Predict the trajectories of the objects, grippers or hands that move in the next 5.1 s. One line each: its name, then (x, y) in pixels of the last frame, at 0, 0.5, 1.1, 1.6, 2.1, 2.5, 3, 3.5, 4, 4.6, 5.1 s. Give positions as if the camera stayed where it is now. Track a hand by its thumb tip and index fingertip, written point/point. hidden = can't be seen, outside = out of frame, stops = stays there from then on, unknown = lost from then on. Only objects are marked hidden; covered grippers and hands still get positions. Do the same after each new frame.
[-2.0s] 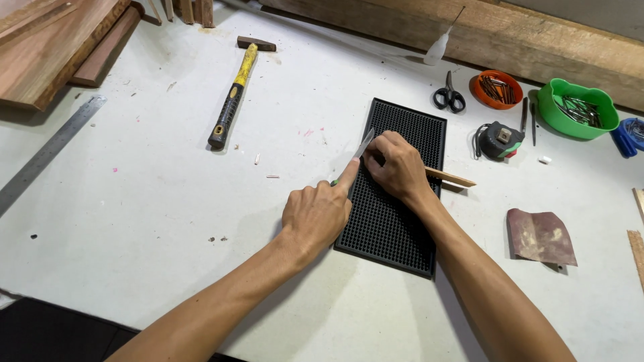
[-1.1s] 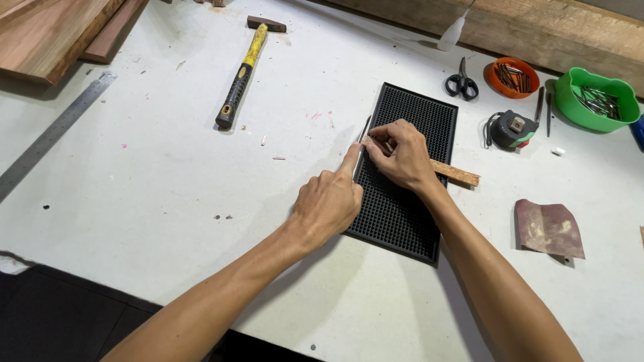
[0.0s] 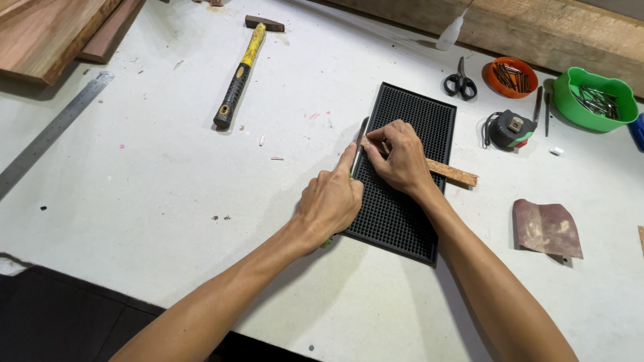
knife with black and green handle: (351, 175) (358, 199) (365, 199) (374, 224) stops
short wooden strip: (423, 163) (425, 163) (425, 169) (425, 168) (441, 167) (424, 182) (390, 190) (376, 191) (366, 183) (358, 177) (360, 168)
left hand: (348, 187)/(344, 145) (353, 190)/(349, 149) (350, 185)/(329, 159) (409, 167)/(403, 154) (423, 175)/(414, 164) (420, 195)/(413, 187) (391, 211)/(372, 211) (398, 167)/(382, 161) (384, 156)/(369, 146) (336, 133)/(335, 131) (325, 137)/(340, 131)
right hand: (367, 146)/(372, 141) (368, 147)/(374, 142) (369, 155)/(373, 146) (448, 178)/(450, 160) (463, 177)/(462, 168) (453, 172)/(456, 154) (411, 175)/(408, 158) (416, 160)/(416, 146) (401, 160)/(400, 137) (371, 164)/(370, 159) (350, 175)/(366, 154)

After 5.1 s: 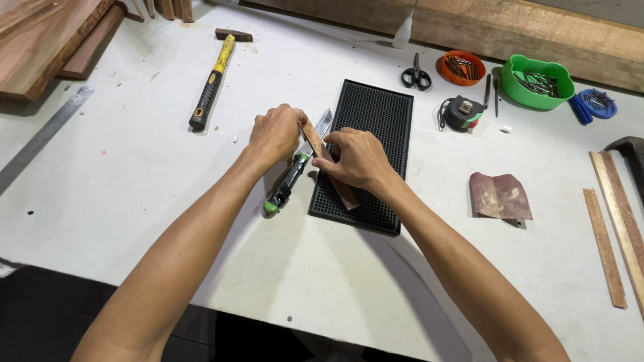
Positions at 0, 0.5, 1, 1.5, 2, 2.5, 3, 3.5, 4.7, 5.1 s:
knife with black and green handle: (301, 158) (301, 158) (299, 174) (273, 170) (265, 159) (273, 159) (276, 165) (284, 153) (267, 124) (269, 126)
short wooden strip: (325, 158) (349, 139) (374, 156) (383, 157) (379, 152) (380, 154) (377, 157) (378, 152) stops
left hand: (290, 133)/(304, 126) (304, 132)/(309, 125) (310, 168)/(296, 153) (296, 168)/(291, 153) (310, 165)/(303, 141) (315, 163)/(311, 147) (314, 168)/(309, 159) (316, 165)/(311, 154) (300, 172)/(301, 140) (305, 169)/(302, 141)
right hand: (315, 164)/(328, 144) (355, 147)/(354, 136) (355, 154)/(359, 138) (334, 148)/(336, 142) (325, 140)/(329, 136) (328, 142)/(333, 140) (325, 143)/(329, 141) (325, 139)/(332, 138) stops

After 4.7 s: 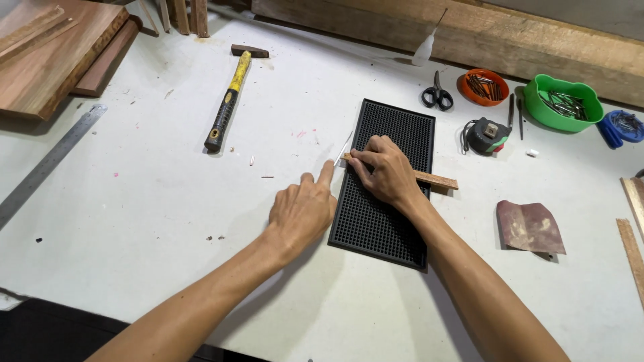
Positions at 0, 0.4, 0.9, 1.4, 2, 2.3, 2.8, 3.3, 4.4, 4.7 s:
knife with black and green handle: (327, 179) (328, 174) (328, 175) (324, 182) (332, 178) (337, 173) (339, 172) (342, 171) (326, 177) (328, 183)
left hand: (324, 195)/(325, 161) (328, 190)/(325, 160) (328, 188)/(324, 154) (324, 191)/(320, 158) (332, 192)/(329, 159) (339, 187)/(333, 155) (338, 188)/(337, 154) (341, 185)/(338, 153) (328, 186)/(323, 146) (326, 191)/(324, 152)

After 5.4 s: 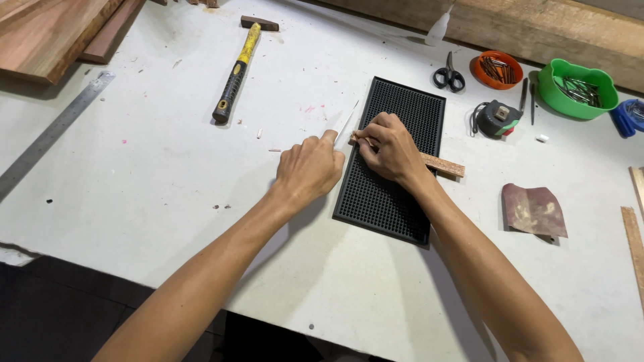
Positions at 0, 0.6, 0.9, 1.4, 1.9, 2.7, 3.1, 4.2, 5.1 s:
knife with black and green handle: (328, 151) (283, 132) (268, 137) (264, 138) stops
short wooden strip: (410, 156) (410, 161) (410, 161) (410, 161) (418, 164) (382, 145) (382, 145) (382, 145) (394, 156)
worn reddish sandpaper piece: (533, 210) (533, 210) (533, 210) (533, 210) (533, 210) (533, 210) (530, 211) (514, 137) (391, 145)
left hand: (330, 158)/(328, 140) (283, 144)/(276, 127) (275, 146)/(267, 132) (275, 145)/(267, 143) (348, 169)/(329, 166) (525, 211)/(533, 185) (539, 203)/(530, 182) (530, 138)/(522, 134) (393, 148)/(399, 144)
right hand: (362, 143)/(361, 138) (297, 154)/(286, 115) (284, 151)/(274, 122) (285, 159)/(278, 126) (366, 167)/(367, 151) (588, 216)/(590, 197) (573, 209)/(575, 198) (539, 179)/(543, 141) (417, 162)/(426, 136)

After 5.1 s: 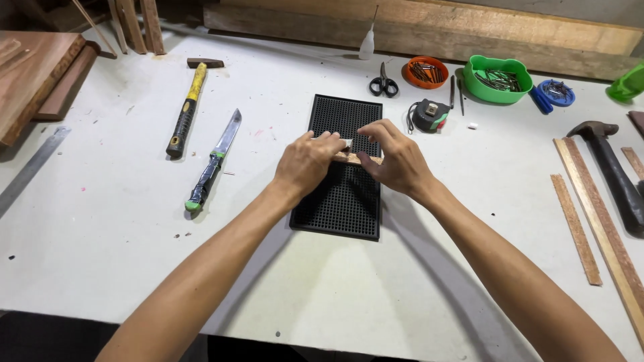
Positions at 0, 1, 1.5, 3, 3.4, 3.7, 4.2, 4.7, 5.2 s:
short wooden strip: (352, 159) (348, 164) (354, 166) (355, 166) (349, 161) (353, 163) (362, 171) (351, 161) (362, 168)
worn reddish sandpaper piece: (340, 146) (328, 155) (334, 157) (320, 155) (340, 156) (356, 161) (311, 157) (360, 152) (318, 152)
left hand: (337, 146)/(343, 143) (337, 168)/(340, 163) (344, 173)/(347, 165) (326, 165)/(329, 163) (352, 170)/(352, 165) (363, 174)/(367, 169) (313, 168)/(315, 168) (364, 165)/(372, 161) (313, 163)/(322, 157)
right hand: (360, 155)/(363, 132) (352, 189)/(349, 165) (358, 190)/(355, 165) (342, 188)/(338, 161) (365, 190)/(362, 163) (379, 199)/(376, 170) (327, 190)/(327, 163) (377, 190)/(377, 166) (328, 188)/(327, 157)

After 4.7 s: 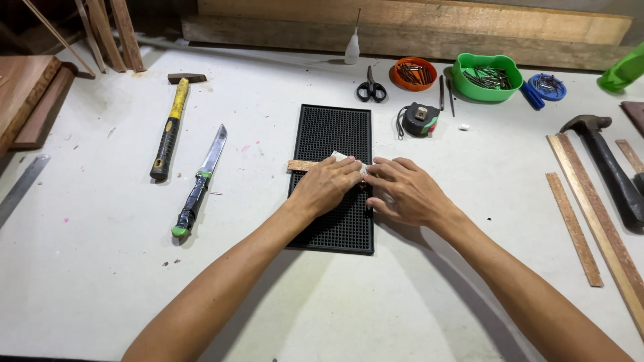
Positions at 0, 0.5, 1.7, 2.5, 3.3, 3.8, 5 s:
short wooden strip: (341, 170) (354, 177) (355, 176) (344, 171) (339, 176) (340, 169) (341, 183)
worn reddish sandpaper piece: (347, 163) (303, 167) (301, 170) (347, 163) (322, 166) (300, 171) (267, 157)
left hand: (352, 177)/(360, 172) (298, 179)/(307, 172) (298, 182)/(307, 174) (344, 178)/(356, 177) (325, 178)/(334, 179) (294, 178)/(293, 181) (320, 170)/(308, 155)
right hand: (367, 202)/(365, 177) (316, 204)/(313, 171) (317, 204)/(310, 174) (371, 206)/(363, 177) (350, 207)/(341, 179) (362, 174)/(360, 162) (341, 196)/(345, 179)

